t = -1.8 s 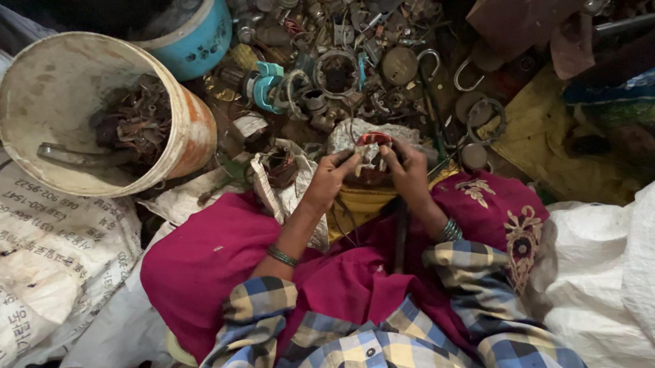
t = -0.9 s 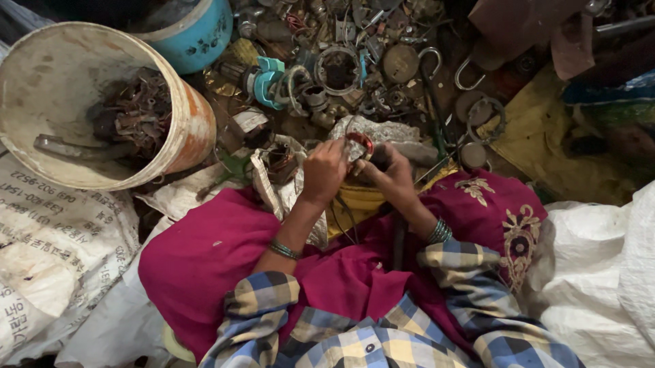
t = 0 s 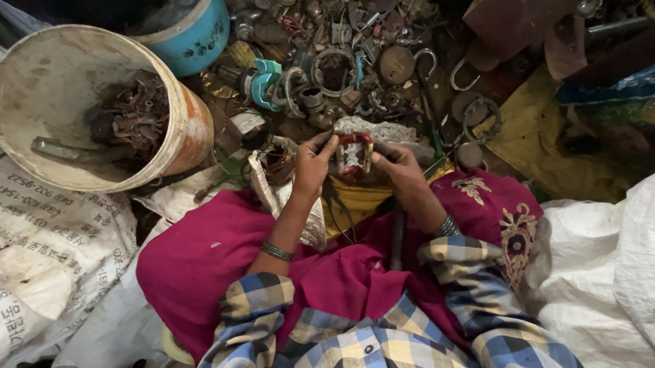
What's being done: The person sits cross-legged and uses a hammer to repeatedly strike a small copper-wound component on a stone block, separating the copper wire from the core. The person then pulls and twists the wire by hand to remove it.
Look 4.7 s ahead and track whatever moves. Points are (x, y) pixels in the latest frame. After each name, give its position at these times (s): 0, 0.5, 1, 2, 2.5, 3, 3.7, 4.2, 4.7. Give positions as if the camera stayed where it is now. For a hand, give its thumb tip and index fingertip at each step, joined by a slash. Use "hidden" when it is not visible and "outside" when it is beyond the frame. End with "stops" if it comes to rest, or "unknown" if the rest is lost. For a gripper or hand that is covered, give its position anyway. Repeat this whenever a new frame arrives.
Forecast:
copper wire coil: (354, 154) (356, 160) (366, 153) (362, 185) (360, 193) (350, 193) (366, 173) (377, 176) (372, 172)
left hand: (335, 137)/(339, 133) (353, 149)/(354, 141) (351, 147)/(351, 141) (369, 183)/(362, 165) (353, 173)/(352, 164) (343, 157)/(354, 163) (352, 177)/(363, 175) (371, 192)/(375, 186) (366, 197)/(372, 180)
right hand: (374, 155)/(364, 144) (361, 175)/(360, 167) (375, 157)/(371, 147) (399, 180)/(395, 163) (406, 170)/(397, 165) (369, 201)/(377, 198) (381, 171)/(374, 153) (392, 177)/(378, 164) (384, 169)/(375, 156)

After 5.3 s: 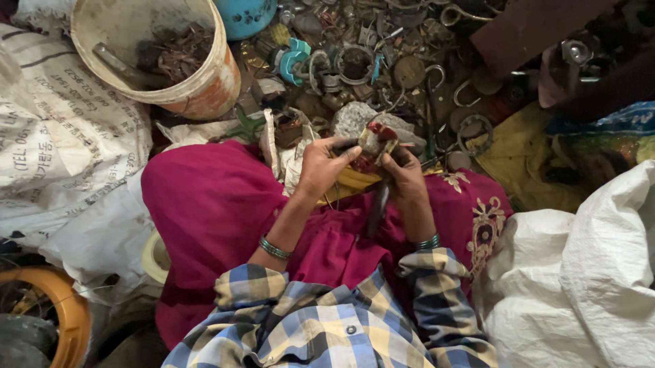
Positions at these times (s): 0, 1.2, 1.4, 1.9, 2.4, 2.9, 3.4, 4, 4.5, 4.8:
copper wire coil: (377, 146) (365, 156) (363, 151) (372, 134) (342, 134) (343, 144) (347, 138) (345, 137) (351, 137) (346, 131)
metal hammer: (385, 190) (385, 190) (385, 190) (385, 190) (391, 183) (395, 179) (401, 136) (390, 153) (408, 121) (377, 145)
left hand: (358, 151)/(356, 141) (353, 151)/(352, 147) (355, 152)/(356, 142) (360, 144)/(363, 132) (333, 127)/(326, 123) (335, 137)/(329, 127) (337, 132)/(329, 125) (338, 133)/(332, 123) stops
right hand: (385, 154)/(384, 147) (359, 171)/(360, 149) (372, 159)/(368, 151) (389, 153)/(382, 146) (397, 165)/(392, 164) (391, 167)/(394, 175) (384, 156)/(395, 138) (377, 162)/(385, 148) (388, 140)/(407, 110) (367, 159)/(372, 150)

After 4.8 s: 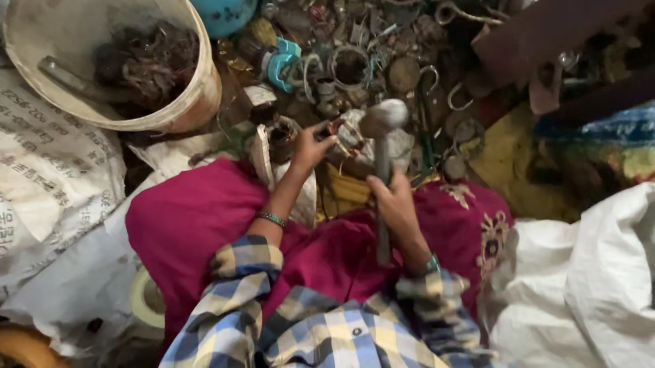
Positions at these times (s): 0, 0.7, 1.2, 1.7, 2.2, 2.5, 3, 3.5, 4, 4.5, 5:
copper wire coil: (343, 138) (347, 149) (353, 143) (355, 143) (349, 137) (348, 137) (346, 138) (345, 134) (345, 125) (373, 157) (369, 159)
metal hammer: (383, 167) (388, 168) (412, 176) (412, 176) (414, 160) (465, 168) (431, 172) (380, 183) (384, 189) (380, 199) (380, 199)
left hand: (335, 140)/(329, 127) (337, 144)/(331, 127) (332, 142)/(341, 132) (345, 148)/(342, 128) (342, 149)/(330, 143) (342, 153)/(328, 145) (337, 149)/(327, 144) (337, 143)/(324, 138) (337, 133)/(341, 130) (360, 165)/(364, 174) (358, 153)/(356, 136)
right hand: (371, 180)/(376, 169) (379, 167)/(386, 163) (407, 170)/(400, 173) (409, 169)/(408, 178) (396, 178)/(411, 161) (423, 186)/(445, 170) (410, 191)/(416, 180) (369, 193)/(372, 177) (374, 190)/(383, 196) (387, 157)/(383, 144) (374, 160)/(372, 154)

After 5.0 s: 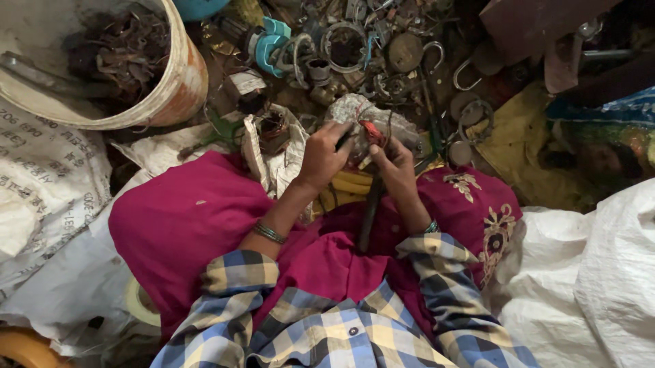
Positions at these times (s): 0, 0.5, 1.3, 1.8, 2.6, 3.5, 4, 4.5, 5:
cream insulation sleeve: hidden hidden hidden hidden (422, 163) (413, 164) (403, 160) (384, 170) (389, 163)
left hand: (354, 138)/(351, 119) (356, 134)/(362, 129) (349, 118)/(353, 107) (352, 128)/(355, 116) (352, 129)/(340, 106) (375, 149)/(371, 124) (375, 151)/(365, 128) (349, 149)/(353, 132) (354, 146)/(351, 137)
right hand: (372, 145)/(369, 138) (383, 143)/(375, 130) (387, 117)/(363, 119) (403, 139)/(385, 122) (390, 135)/(381, 129) (375, 135)/(377, 127) (370, 136)/(368, 132) (377, 148)/(379, 116) (382, 131)/(384, 116)

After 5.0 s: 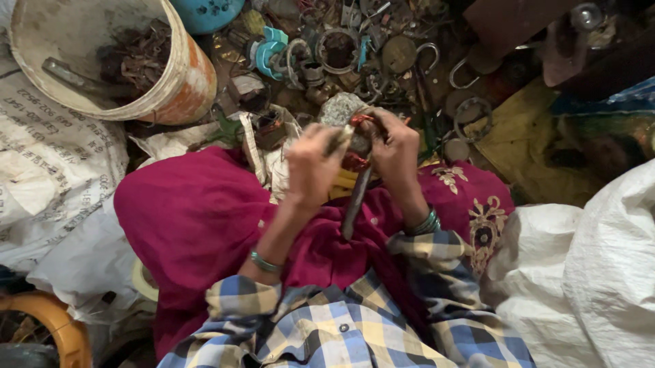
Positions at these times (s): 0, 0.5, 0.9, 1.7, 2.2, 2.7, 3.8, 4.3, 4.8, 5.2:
copper wire coil: (357, 142) (369, 133) (358, 142) (346, 145) (365, 136) (363, 136) (346, 131) (349, 132) (344, 140) (352, 142)
cream insulation sleeve: (345, 137) (368, 140) (356, 150) (343, 150) (344, 146) (290, 125) stops
left hand: (343, 139)/(340, 131) (365, 146)/(364, 132) (359, 154)/(352, 138) (354, 152)/(342, 124) (334, 132)/(338, 135) (350, 146)/(354, 141) (345, 143)/(337, 128) (337, 141)/(337, 133) (334, 135)/(343, 133) (347, 147)/(342, 133)
right hand: (369, 124)/(370, 110) (376, 119)/(377, 106) (365, 130)/(364, 117) (358, 136)/(349, 123) (369, 116)/(368, 105) (379, 111)/(371, 105) (358, 135)/(354, 130) (365, 136)/(355, 126) (362, 139)/(351, 125) (361, 128)/(358, 127)

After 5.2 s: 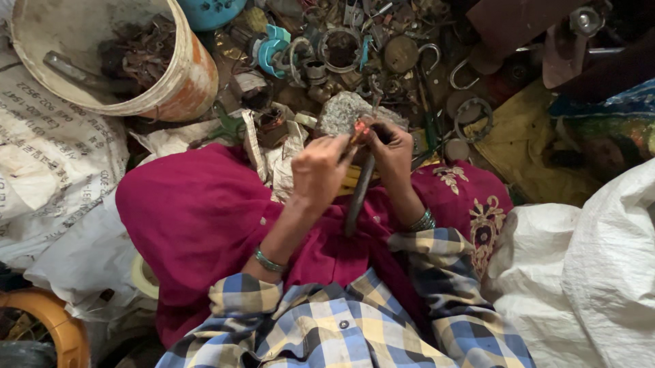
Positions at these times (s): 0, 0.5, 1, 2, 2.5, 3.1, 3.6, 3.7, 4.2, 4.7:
copper wire coil: (356, 141) (341, 133) (353, 135) (360, 132) (344, 123) (355, 133) (341, 136) (338, 132) (341, 137) (343, 140)
left hand: (352, 146)/(346, 132) (328, 131)/(324, 122) (348, 134)/(342, 113) (372, 153)/(361, 112) (334, 142)/(345, 108) (348, 135)/(339, 105) (345, 145)/(333, 118) (341, 142)/(324, 119) (333, 139)/(322, 122) (331, 131)/(335, 124)
right hand: (366, 128)/(363, 127) (366, 139)/(357, 131) (365, 132)/(360, 127) (364, 130)/(360, 129) (366, 138)/(356, 128) (379, 127)/(365, 128) (351, 139)/(351, 122) (346, 140)/(354, 117) (346, 145)/(343, 129) (357, 138)/(353, 128)

